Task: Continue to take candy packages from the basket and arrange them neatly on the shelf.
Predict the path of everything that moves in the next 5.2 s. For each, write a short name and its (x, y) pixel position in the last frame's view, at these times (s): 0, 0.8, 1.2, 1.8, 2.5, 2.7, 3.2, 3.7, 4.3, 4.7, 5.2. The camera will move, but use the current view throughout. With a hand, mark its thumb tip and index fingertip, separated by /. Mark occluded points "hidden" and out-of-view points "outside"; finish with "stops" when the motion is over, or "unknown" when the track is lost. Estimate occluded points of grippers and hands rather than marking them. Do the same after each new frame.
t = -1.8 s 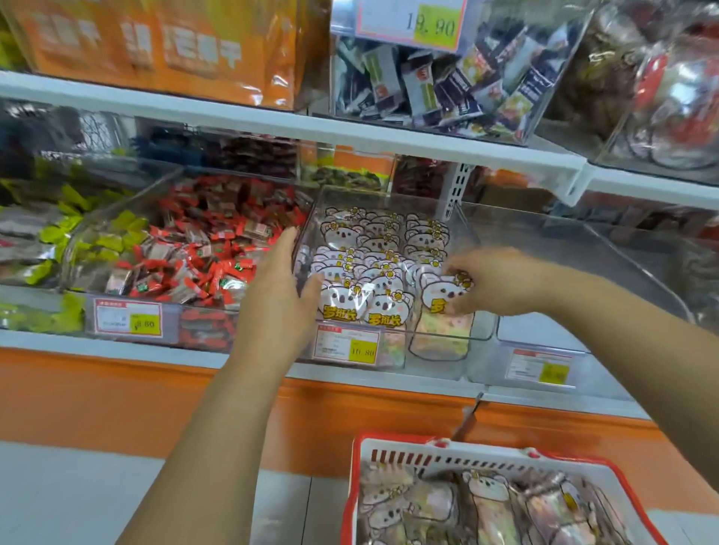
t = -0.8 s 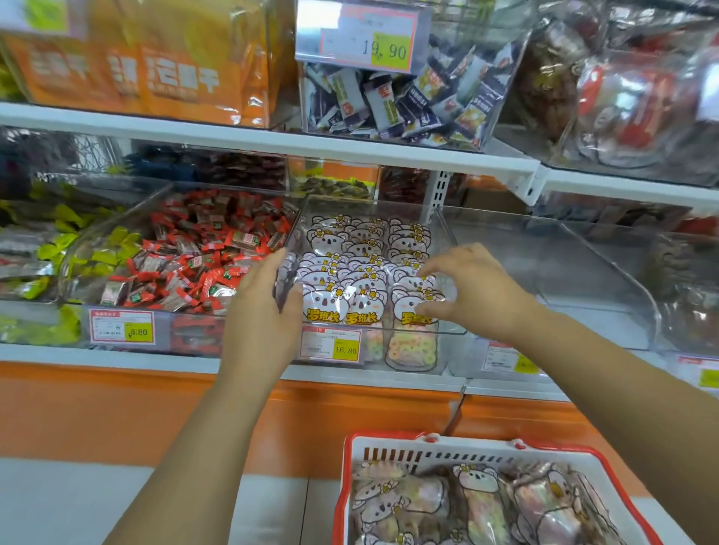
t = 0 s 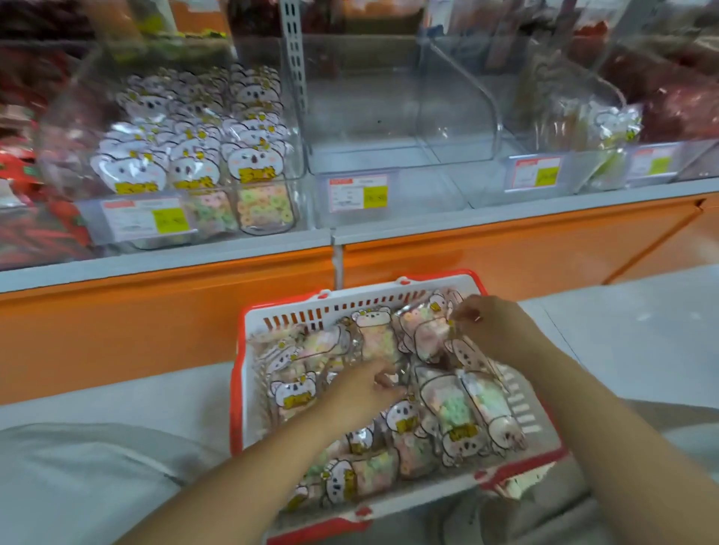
koala candy package: (492, 410) (490, 410) (456, 402) (409, 352) (348, 300) (292, 266) (159, 117) (133, 47) (130, 48) (126, 51) (134, 42)
koala candy package: (452, 416) (436, 421) (433, 421) (397, 380) (342, 349) (290, 321) hidden hidden hidden hidden hidden
left hand: (402, 387)/(397, 370) (427, 396)/(413, 374) (420, 382)/(417, 383) (394, 343)/(383, 342) (335, 297)/(335, 288) (283, 270)/(284, 257) (180, 159)/(152, 108) (43, 109)/(3, 71) (52, 116)/(40, 82) stops
right hand: (468, 319)/(452, 319) (459, 408)/(489, 408) (434, 399)/(449, 378) (422, 362)/(422, 351) (382, 287)/(373, 276) (315, 257)/(317, 254) (172, 123)/(199, 116) (126, 51)/(147, 55) (132, 55)/(151, 36) (120, 55)/(154, 14) (142, 54)/(147, 26)

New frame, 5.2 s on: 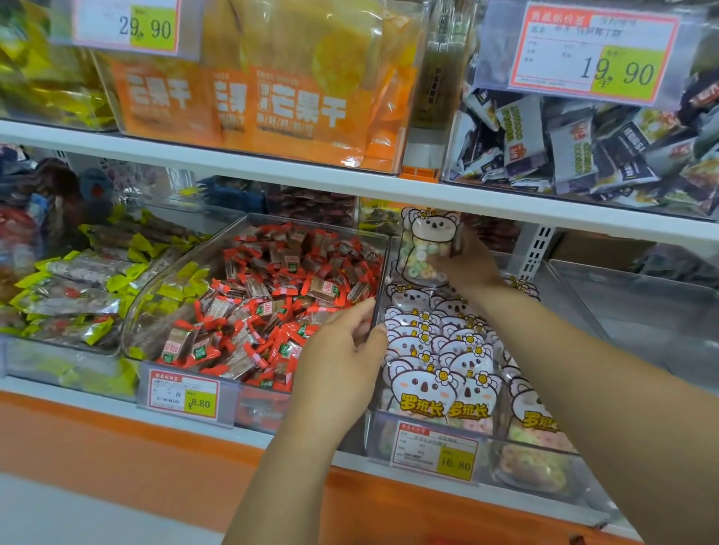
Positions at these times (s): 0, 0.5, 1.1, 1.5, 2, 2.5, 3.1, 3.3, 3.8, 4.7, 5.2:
koala candy package: (427, 247) (411, 259) (414, 270) stops
left hand: (381, 319)/(373, 284) (381, 319)/(373, 284) (381, 321)/(376, 286) (429, 336)/(417, 292) outside outside outside outside outside outside outside
right hand: (429, 256)/(437, 235) (413, 266)/(435, 225) (425, 262)/(444, 240) (493, 318)/(481, 288) outside outside outside outside outside outside outside

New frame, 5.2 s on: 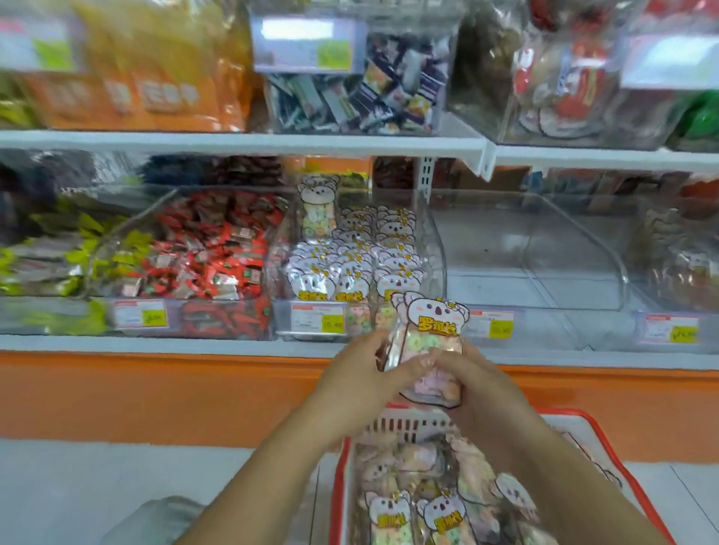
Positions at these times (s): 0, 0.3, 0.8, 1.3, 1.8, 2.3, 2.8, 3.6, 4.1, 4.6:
koala candy package: (431, 351) (382, 256) (342, 195) (354, 201) (355, 211) stops
koala candy package: (401, 335) (357, 259) (332, 187) (359, 179) stops
koala candy package: hidden hidden hidden hidden hidden hidden hidden (511, 488) (494, 468) (417, 445)
koala candy package: (479, 462) (479, 462) (479, 462) (479, 462) (479, 462) (479, 462) (479, 462) (479, 462) (471, 463) (462, 463)
left hand: (432, 353)/(421, 345) (293, 243)/(274, 225) (274, 254)/(267, 228) (271, 244)/(267, 224) (272, 246)/(268, 225) (275, 245)/(269, 225) (400, 326)/(409, 308) (471, 476)/(468, 451) (487, 486)/(480, 451) (424, 441)/(413, 421)
right hand: (427, 352)/(414, 334) (375, 260)/(366, 254) (331, 202)/(336, 206) (350, 207)/(367, 181) (347, 206)/(367, 189) (364, 194)/(382, 186) (458, 299)/(445, 283) (506, 493)/(508, 458) (504, 441)/(495, 445) (469, 489)/(455, 455)

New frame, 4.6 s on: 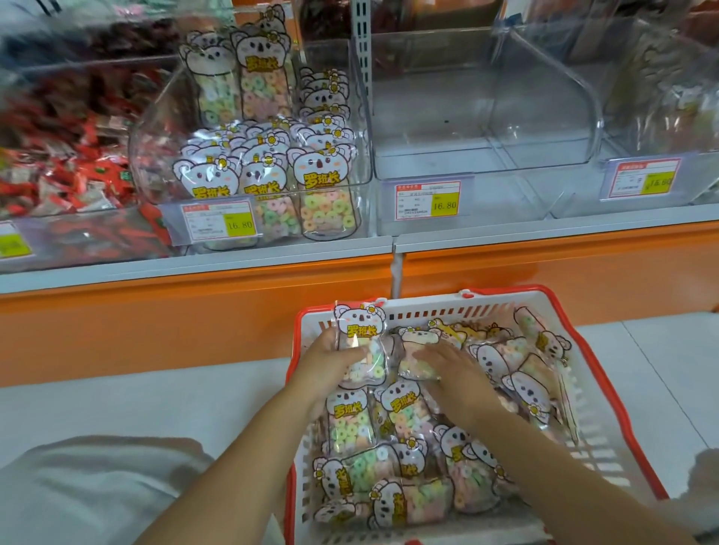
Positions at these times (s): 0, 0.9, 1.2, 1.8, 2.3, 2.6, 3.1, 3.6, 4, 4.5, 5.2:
koala candy package: (361, 344) (386, 341) (384, 341) (380, 339) (351, 313) (270, 198) (317, 43) (318, 53) (309, 33) (310, 36) (297, 25)
koala candy package: (418, 353) (418, 350) (444, 333) (398, 333) (318, 299) (75, 117) (234, 19) (243, 36) (232, 46) (214, 17) outside
left hand: (372, 339)/(362, 321) (410, 347)/(395, 321) (402, 333)/(380, 313) (404, 333)/(373, 310) (346, 266)/(334, 244) (234, 122)/(222, 126) (142, 118)/(96, 68) (136, 120)/(121, 86) (136, 121)/(122, 88) stops
right hand: (425, 375)/(412, 346) (439, 341)/(445, 331) (446, 338)/(447, 320) (403, 344)/(413, 342) (354, 281)/(375, 241) (248, 162)/(304, 133) (299, 48)/(330, 28) (322, 53)/outside (327, 104)/(305, 49) (306, 59)/outside (270, 57)/outside

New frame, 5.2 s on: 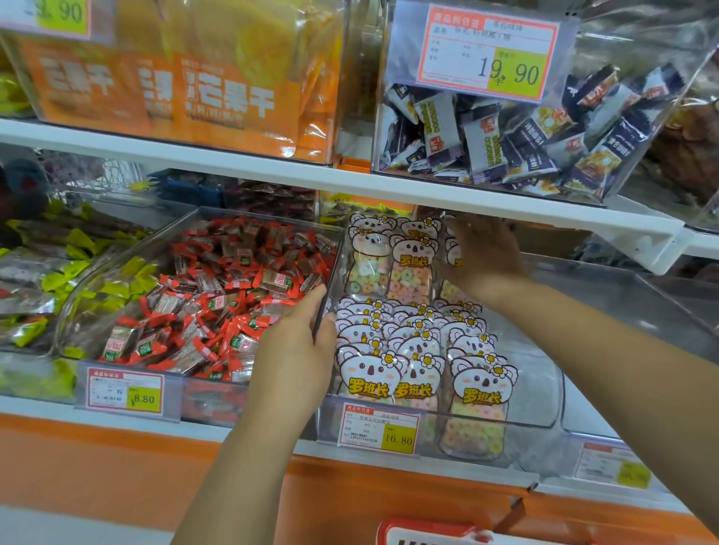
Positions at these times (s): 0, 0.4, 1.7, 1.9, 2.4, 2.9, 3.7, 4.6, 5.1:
koala candy package: (368, 264) (364, 263) (392, 278) (381, 286) (371, 252) (366, 255) stops
koala candy package: (455, 270) (448, 275) (448, 275) (448, 275) (448, 275) (448, 275) (475, 277) (466, 279) (466, 279)
left hand: (330, 308)/(321, 273) (329, 307)/(321, 272) (363, 307)/(334, 268) (366, 313)/(349, 294) (330, 315)/(312, 269) (328, 312)/(317, 269) (336, 314)/(321, 273) outside outside
right hand: (434, 259)/(445, 214) (357, 250)/(361, 220) (411, 266)/(414, 225) (393, 280)/(397, 226) (366, 247)/(376, 209) (363, 279)/(367, 244) (451, 284)/(453, 267) outside outside

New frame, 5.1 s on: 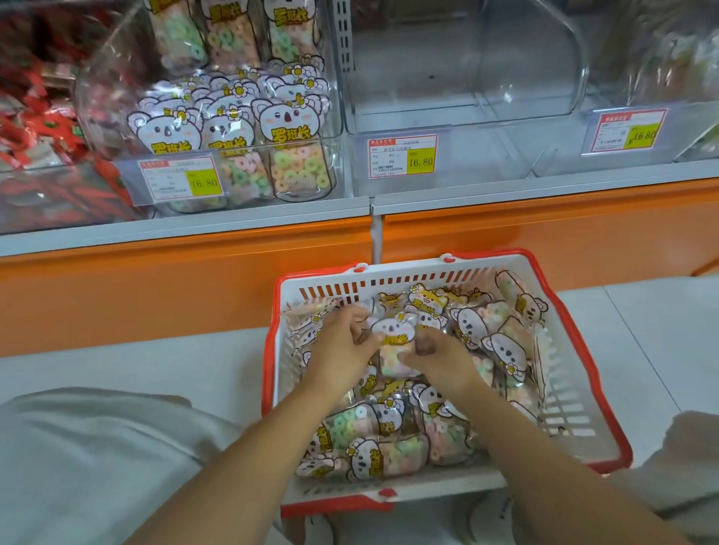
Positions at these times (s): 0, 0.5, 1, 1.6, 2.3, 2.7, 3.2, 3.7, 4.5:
koala candy package: (395, 344) (369, 331) (361, 329) (369, 323) (300, 270) (149, 99) outside outside outside
koala candy package: (417, 338) (417, 338) (411, 327) (397, 329) (321, 283) (168, 109) (156, 2) (166, 47) (110, 25)
left hand: (381, 332)/(368, 311) (366, 324)/(362, 329) (356, 323)/(357, 325) (393, 323)/(380, 311) (341, 303)/(324, 256) (197, 133)/(168, 97) (81, 51)/(58, 23) (85, 63)/(76, 37) (309, 248)/(314, 214)
right hand: (400, 349)/(417, 355) (427, 323)/(438, 290) (418, 323)/(430, 320) (411, 310)/(423, 320) (338, 269)/(355, 247) (169, 105)/(223, 137) outside/(191, 19) (167, 52)/(209, 18) (366, 231)/(356, 226)

